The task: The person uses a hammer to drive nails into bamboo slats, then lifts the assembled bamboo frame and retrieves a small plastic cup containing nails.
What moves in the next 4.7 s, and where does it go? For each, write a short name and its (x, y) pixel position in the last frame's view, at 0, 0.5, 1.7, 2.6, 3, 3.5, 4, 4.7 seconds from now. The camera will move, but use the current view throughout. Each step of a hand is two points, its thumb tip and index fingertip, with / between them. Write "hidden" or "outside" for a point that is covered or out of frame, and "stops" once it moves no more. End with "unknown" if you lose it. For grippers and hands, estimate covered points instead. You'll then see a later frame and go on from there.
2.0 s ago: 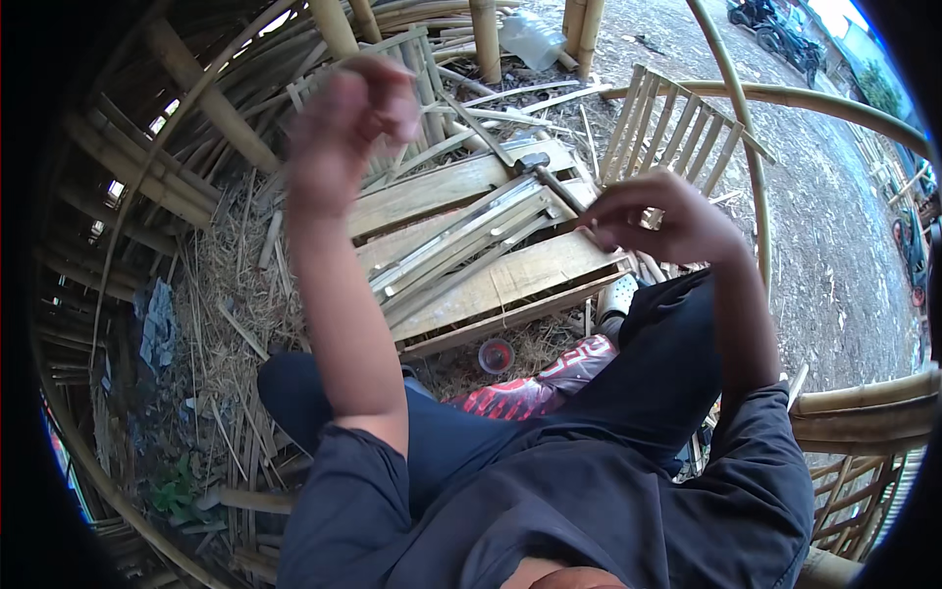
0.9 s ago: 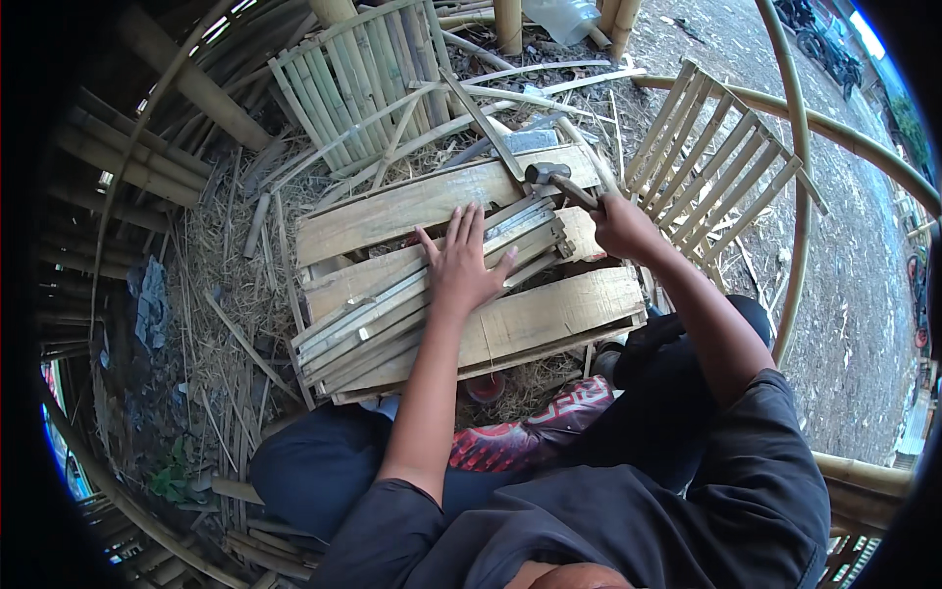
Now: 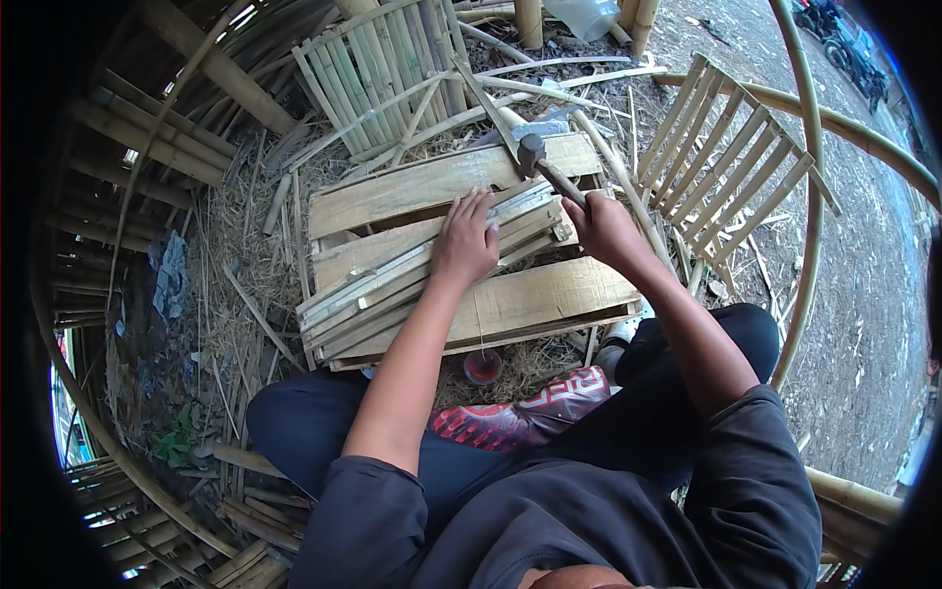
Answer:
hammer with wooden handle: (559, 181) (556, 173) (576, 186) (569, 171) (559, 182) (545, 171) (565, 179) (559, 161)

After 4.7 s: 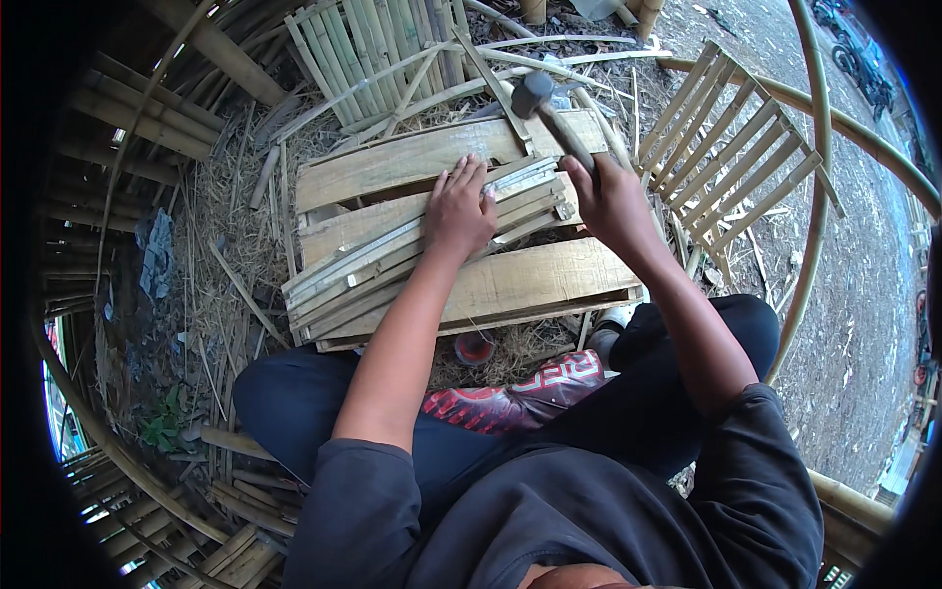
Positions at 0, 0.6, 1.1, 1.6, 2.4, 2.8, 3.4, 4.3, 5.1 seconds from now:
hammer with wooden handle: (567, 137) (566, 155) (555, 183) (557, 175) (574, 169) (571, 160) (557, 160) (567, 164) (586, 148)
right hand: (567, 166)/(590, 187) (576, 178)/(602, 192) (560, 196)/(585, 196) (565, 195)/(589, 204) (573, 175)/(576, 219) (572, 182)/(595, 203) (563, 186)/(592, 198) (570, 185)/(594, 203) (585, 168)/(603, 196)

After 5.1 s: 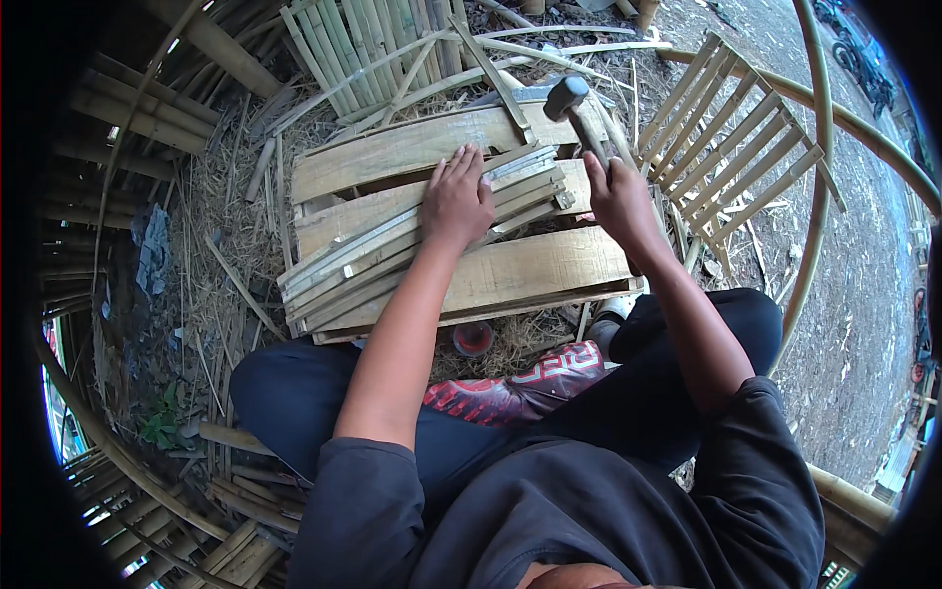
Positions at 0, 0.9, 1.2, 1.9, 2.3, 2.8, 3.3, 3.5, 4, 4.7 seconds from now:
hammer with wooden handle: (587, 137) (571, 155) (580, 146) (570, 155) (565, 142) (588, 125) (612, 147) (581, 161) (569, 162) (588, 141)
right hand: (586, 157)/(604, 186) (576, 173)/(598, 192) (579, 171)/(601, 190) (574, 171)/(598, 190) (566, 168)/(591, 186) (575, 157)/(598, 180) (607, 145)/(603, 181) (584, 158)/(587, 191) (575, 152)/(568, 177) (586, 150)/(593, 194)

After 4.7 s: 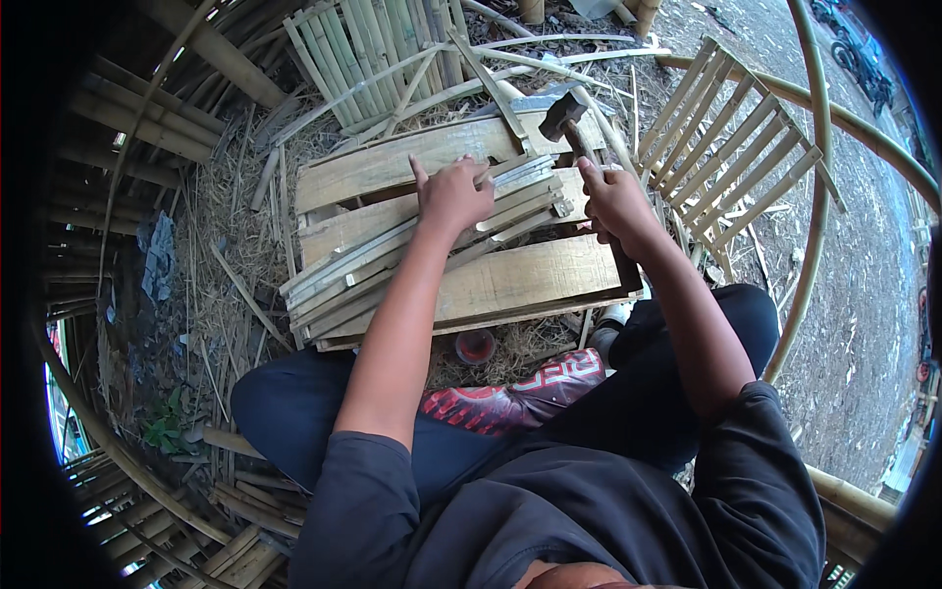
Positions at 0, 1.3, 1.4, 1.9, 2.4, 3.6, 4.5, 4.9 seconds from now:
hammer with wooden handle: (581, 149) (568, 158) (564, 146) (562, 163) (565, 149) (555, 151) (558, 151) (557, 160)
left hand: (485, 180)/(482, 163) (532, 160)/(524, 157) stops
right hand: (579, 158)/(588, 202) (565, 181)/(589, 200) (566, 176)/(590, 197) (565, 182)/(589, 202) (565, 179)/(589, 200) (558, 185)/(583, 203) stops

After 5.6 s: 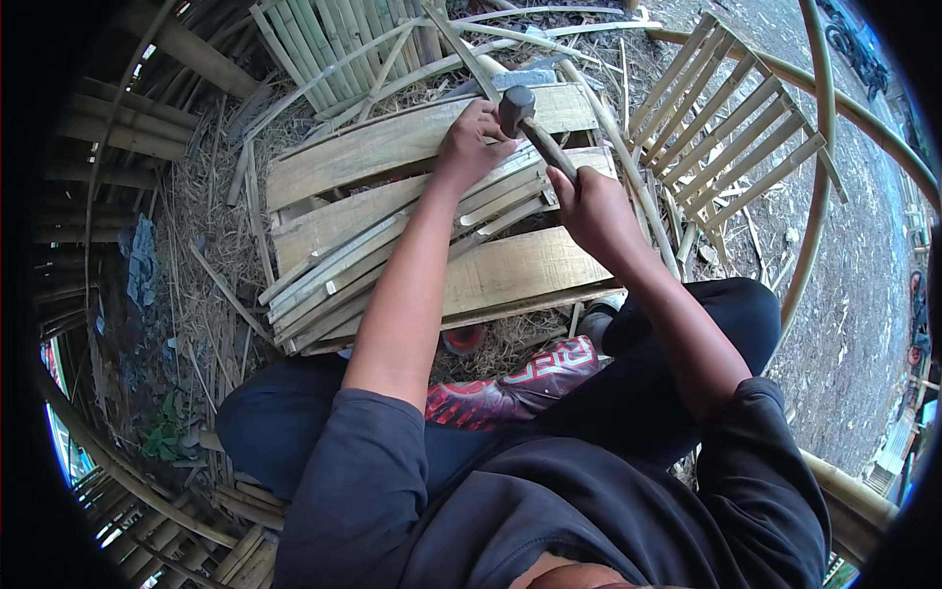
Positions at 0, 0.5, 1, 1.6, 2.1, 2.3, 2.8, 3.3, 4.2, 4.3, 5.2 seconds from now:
hammer with wooden handle: (546, 146) (580, 125) (583, 128) (581, 135) (565, 137) (555, 139) (558, 135) (552, 139) (566, 149) (563, 144) (565, 137)
left hand: (519, 140)/(512, 138) (489, 131)/(486, 119) (469, 142)/(463, 141) (480, 156)/(475, 144) (523, 216)/(470, 140) (520, 221)/(463, 142) (493, 231)/(431, 161) stops
right hand: (553, 172)/(580, 195) (582, 145)/(598, 182) (582, 146)/(602, 187) (580, 154)/(600, 192) (566, 161)/(591, 191) (561, 162)/(585, 190) (561, 159)/(588, 185) (555, 160)/(583, 182) (565, 162)/(573, 200) (564, 159)/(571, 197) (564, 156)/(579, 192)

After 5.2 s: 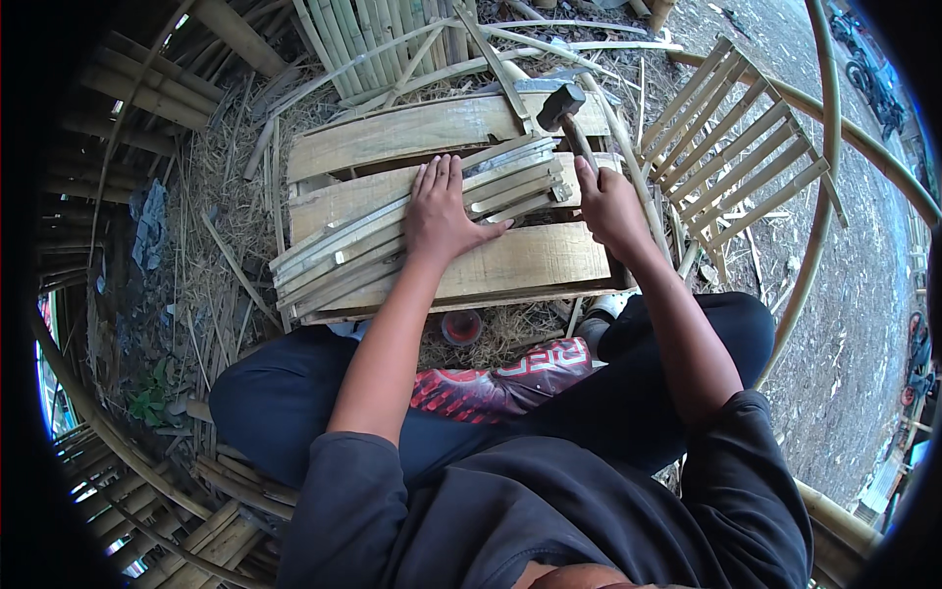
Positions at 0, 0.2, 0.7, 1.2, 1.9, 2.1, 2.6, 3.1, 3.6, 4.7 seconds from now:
hammer with wooden handle: (577, 143) (566, 148) (558, 147) (562, 149) (565, 130) (555, 149) (555, 138) (581, 102) (560, 122) (555, 141)
right hand: (575, 160)/(587, 196) (566, 167)/(586, 194) (561, 167)/(586, 187) (567, 168)/(588, 191) (567, 157)/(589, 177) (561, 174)/(587, 190) (556, 166)/(580, 184) (572, 132)/(594, 160) (553, 147)/(576, 174) (558, 161)/(582, 186)

